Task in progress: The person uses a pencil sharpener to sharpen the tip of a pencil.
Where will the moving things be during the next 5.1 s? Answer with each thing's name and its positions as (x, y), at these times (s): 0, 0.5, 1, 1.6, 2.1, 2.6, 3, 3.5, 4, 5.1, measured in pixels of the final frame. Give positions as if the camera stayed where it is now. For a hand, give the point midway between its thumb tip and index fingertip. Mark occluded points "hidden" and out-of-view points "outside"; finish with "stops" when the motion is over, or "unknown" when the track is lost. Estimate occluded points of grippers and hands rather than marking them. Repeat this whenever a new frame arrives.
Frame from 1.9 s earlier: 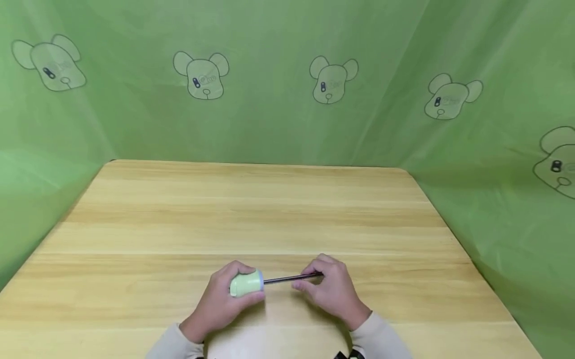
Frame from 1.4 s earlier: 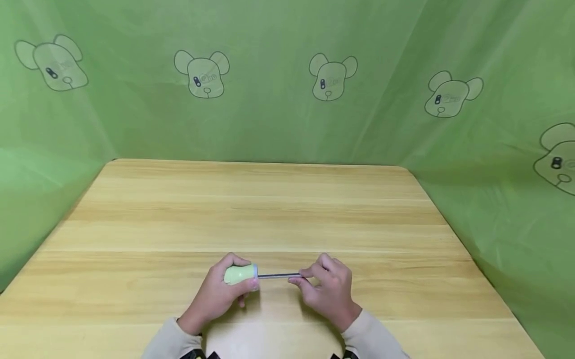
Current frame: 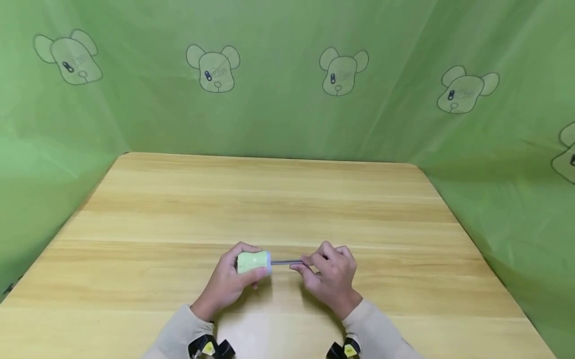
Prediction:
green pencil sharpener with blue top: (254, 263) (256, 263) (254, 255) (254, 250) (256, 256) (254, 252) (254, 252) (257, 255) (245, 245) (248, 249)
black and white striped pencil: (301, 261) (302, 261) (299, 252) (298, 249) (300, 261) (299, 248) (299, 253) (301, 256) (293, 241) (295, 244)
left hand: (280, 259) (284, 262) (278, 252) (279, 248) (281, 255) (279, 250) (280, 251) (282, 254) (270, 241) (273, 247)
right hand: (310, 259) (311, 261) (309, 254) (308, 248) (306, 262) (304, 250) (303, 254) (304, 259) (314, 241) (314, 246)

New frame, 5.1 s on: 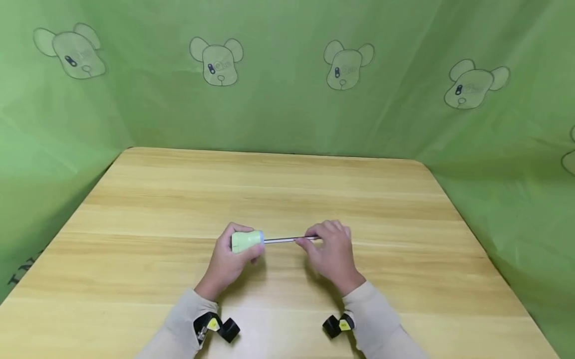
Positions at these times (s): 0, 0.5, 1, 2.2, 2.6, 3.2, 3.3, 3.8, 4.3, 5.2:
green pencil sharpener with blue top: (248, 241) (249, 243) (255, 248) (249, 240) (242, 243) (247, 248) (247, 248) (252, 247) (248, 245) (257, 251)
black and white striped pencil: (296, 238) (297, 242) (300, 253) (296, 237) (290, 243) (294, 246) (294, 246) (298, 245) (295, 243) (303, 251)
left hand: (273, 240) (275, 238) (280, 248) (275, 238) (268, 236) (274, 242) (274, 242) (277, 245) (275, 239) (284, 252)
right hand: (315, 240) (310, 241) (314, 254) (316, 239) (314, 242) (312, 245) (313, 246) (312, 250) (306, 242) (307, 251)

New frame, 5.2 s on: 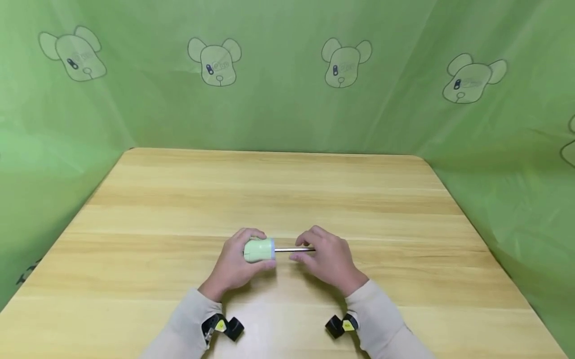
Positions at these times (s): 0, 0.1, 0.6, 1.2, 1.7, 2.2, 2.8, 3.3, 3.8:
green pencil sharpener with blue top: (260, 250) (260, 252) (258, 253) (247, 244) (252, 247) (251, 246) (247, 240) (250, 243) (248, 245)
black and white striped pencil: (305, 249) (304, 250) (303, 252) (311, 243) (319, 237) (326, 235) (336, 237) (338, 244) (341, 244)
left hand: (286, 250) (289, 251) (290, 252) (281, 244) (283, 243) (280, 241) (271, 237) (267, 234) (266, 237)
right hand: (309, 249) (310, 252) (306, 253) (316, 244) (328, 238) (335, 233) (345, 229) (348, 231) (351, 233)

